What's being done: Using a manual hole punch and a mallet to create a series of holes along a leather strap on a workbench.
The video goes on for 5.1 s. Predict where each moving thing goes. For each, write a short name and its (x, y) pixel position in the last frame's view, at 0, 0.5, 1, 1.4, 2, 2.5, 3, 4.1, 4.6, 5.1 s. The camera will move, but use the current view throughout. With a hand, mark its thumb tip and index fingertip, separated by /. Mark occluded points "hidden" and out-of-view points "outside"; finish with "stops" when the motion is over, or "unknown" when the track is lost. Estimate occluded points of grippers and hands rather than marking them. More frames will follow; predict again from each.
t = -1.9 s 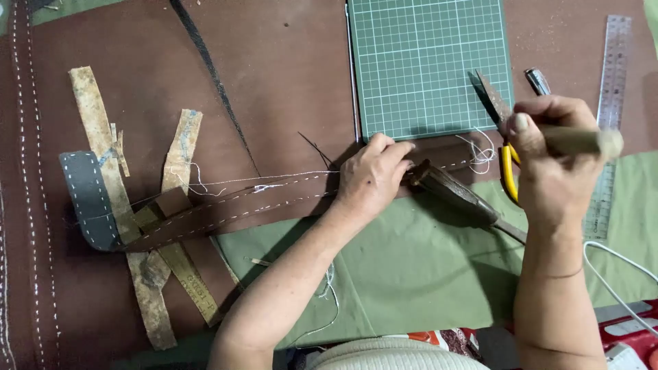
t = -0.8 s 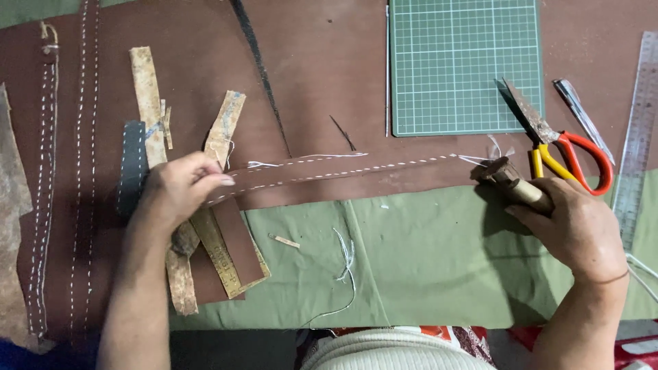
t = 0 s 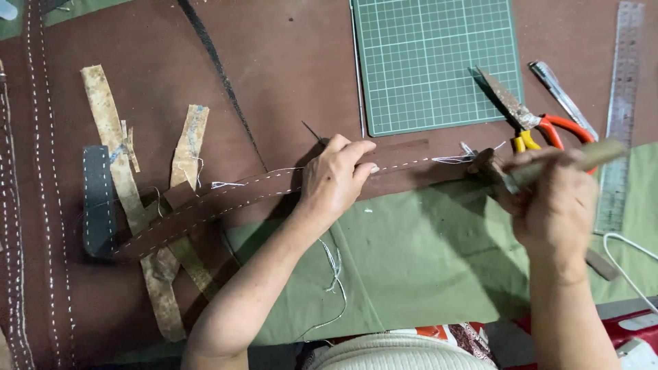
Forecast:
wooden-handled awl punch: (545, 171) (462, 133) (457, 132) (456, 132) (456, 133) (430, 136) (406, 139) (392, 140) (390, 123) (384, 136)
dark wooden mallet: (514, 195) (514, 195) (514, 195) (514, 195) (514, 195) (514, 195) (514, 195) outside (532, 176) (526, 183)
left hand: (374, 167)/(371, 146) (375, 170)/(372, 146) (370, 171)/(372, 149) (371, 172)/(372, 150) (371, 172)/(373, 149) (367, 160)/(374, 141) (420, 154)/(412, 123) (402, 158)/(400, 136) (402, 143)/(397, 118) (393, 148)/(384, 133)
right hand: (572, 153)/(516, 164) (446, 116)/(434, 138) (437, 115)/(430, 132) (436, 118)/(430, 134) (434, 119)/(431, 135) (397, 135)/(408, 131) (425, 175)/(435, 137) outside (520, 185)/(542, 149) (399, 148)/(368, 118)

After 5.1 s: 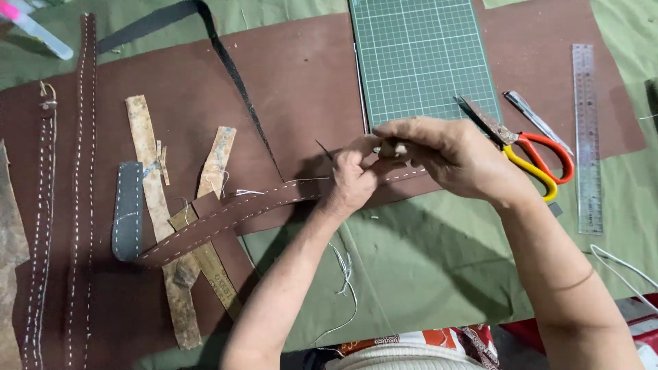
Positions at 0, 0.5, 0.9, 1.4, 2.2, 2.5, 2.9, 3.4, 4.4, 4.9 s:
wooden-handled awl punch: (391, 150) (395, 139) (387, 126) (397, 112) (384, 126) (388, 148) (396, 153) (397, 144) (431, 159) (471, 154)
dark wooden mallet: (514, 181) (506, 182) (513, 186) (518, 190) (529, 190) (496, 134) (464, 104) (507, 176) (522, 200) (522, 200)
left hand: (399, 159)/(390, 147) (408, 163)/(382, 137) (381, 160)/(377, 134) (372, 134)/(370, 128) (399, 140)/(385, 118) (398, 159)/(388, 145) (404, 160)/(399, 149) (399, 161)/(393, 143) (384, 175)/(384, 164) (382, 181)/(382, 163)
right hand: (407, 151)/(381, 127) (384, 139)/(417, 141) (413, 116)/(401, 115) (502, 178)/(520, 155) (511, 203)/(534, 176) (477, 166)/(516, 109) (453, 132)/(473, 69) (500, 175)/(507, 160) (408, 160)/(413, 151) (467, 141)/(468, 148)

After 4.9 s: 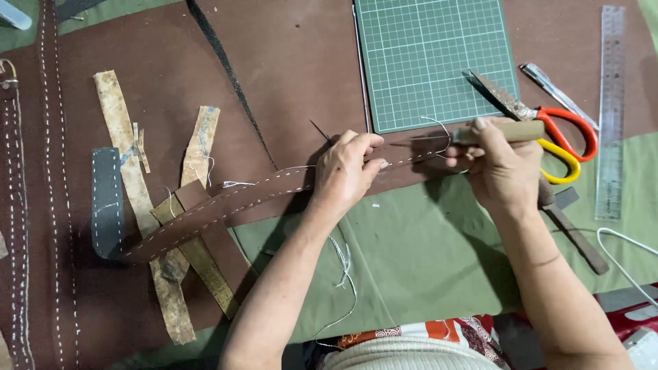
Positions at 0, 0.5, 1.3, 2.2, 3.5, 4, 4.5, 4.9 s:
wooden-handled awl punch: (479, 135) (467, 131) (463, 131) (422, 133) (406, 137) (415, 136) (419, 150) (463, 123)
dark wooden mallet: (544, 195) (544, 195) (544, 195) (544, 195) outside (530, 153) (528, 178) (528, 178)
left hand: (380, 164)/(380, 144) (381, 163)/(379, 143) (381, 163)/(382, 143) (439, 143)/(429, 105) (425, 143)/(418, 127) (437, 147)/(424, 125) (401, 157)/(392, 131) (397, 164)/(389, 145)
right hand: (475, 120)/(476, 127) (460, 116)/(459, 125) (454, 117)/(455, 123) (410, 149)/(407, 135) (487, 72)/(499, 40) (517, 175)/(537, 129) (418, 155)/(400, 112) (481, 103)/(488, 104)

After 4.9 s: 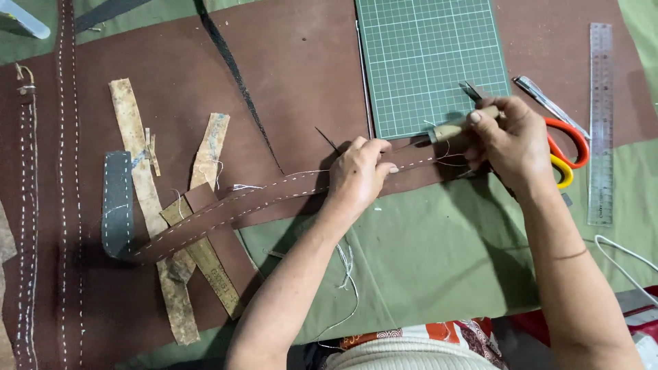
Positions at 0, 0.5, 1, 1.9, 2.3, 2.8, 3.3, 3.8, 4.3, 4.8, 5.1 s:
wooden-handled awl punch: (455, 127) (421, 155) (454, 151) (450, 136) (451, 160) (441, 193) (429, 207) (451, 176) (423, 188) (502, 169) (472, 156)
right hand: (472, 109)/(478, 110) (410, 167)/(402, 158) (464, 139)/(481, 140) (427, 153)/(437, 132) (427, 166)/(437, 149) (432, 221)/(428, 205) (425, 225)/(412, 205) (448, 178)/(446, 165) (433, 207)/(412, 207) (500, 166)/(524, 163) (483, 149)/(491, 155)

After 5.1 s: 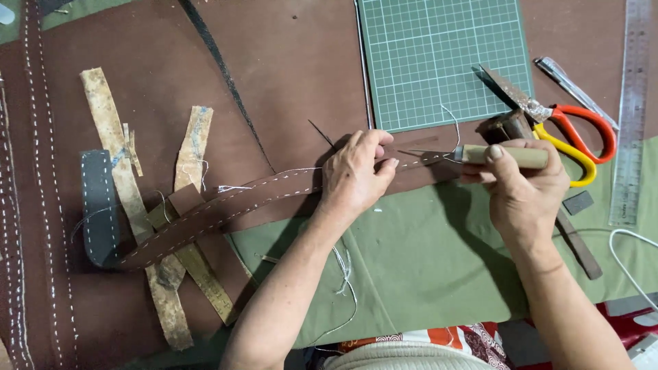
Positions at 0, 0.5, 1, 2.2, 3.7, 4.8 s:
wooden-handled awl punch: (481, 155) (475, 150) (475, 150) (409, 127) (416, 131) (399, 156)
dark wooden mallet: (524, 144) (524, 144) (524, 144) hidden (522, 117) (534, 205)
brown stitched leather strap with gray end: (265, 192) (264, 192) (265, 192) (260, 193) (260, 193) (244, 203)
left hand: (392, 163)/(388, 141) (392, 163)/(388, 142) (391, 164)/(388, 144) (420, 140)/(405, 106) (426, 145)/(414, 125) (404, 148)/(396, 146)
right hand: (494, 148)/(503, 153) (486, 143)/(493, 145) (486, 142)/(495, 145) (410, 158)/(428, 125) (510, 153)/(508, 122) (387, 164)/(397, 144)

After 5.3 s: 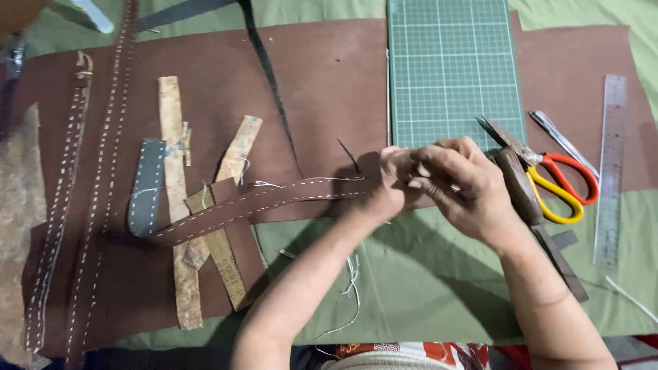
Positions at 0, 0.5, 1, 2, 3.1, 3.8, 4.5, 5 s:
wooden-handled awl punch: (424, 170) (436, 151) (443, 146) (432, 148) (429, 150) (430, 158) (525, 148) (501, 165)
dark wooden mallet: (527, 200) (527, 200) (527, 200) (527, 200) (533, 96) (504, 179) (507, 148) (507, 148)
left hand: (432, 170)/(419, 173) (432, 165)/(428, 152) (427, 173)/(422, 149) (448, 171)/(420, 164) (447, 173)/(418, 158) (447, 177)/(421, 166) (420, 190)/(414, 167) (419, 190)/(415, 168)
right hand: (411, 173)/(414, 152) (421, 162)/(433, 134) (432, 158)/(442, 139) (528, 173)/(530, 153) (514, 145)/(528, 121) (477, 193)/(499, 149) (523, 143)/(522, 153) (498, 162)/(505, 159)

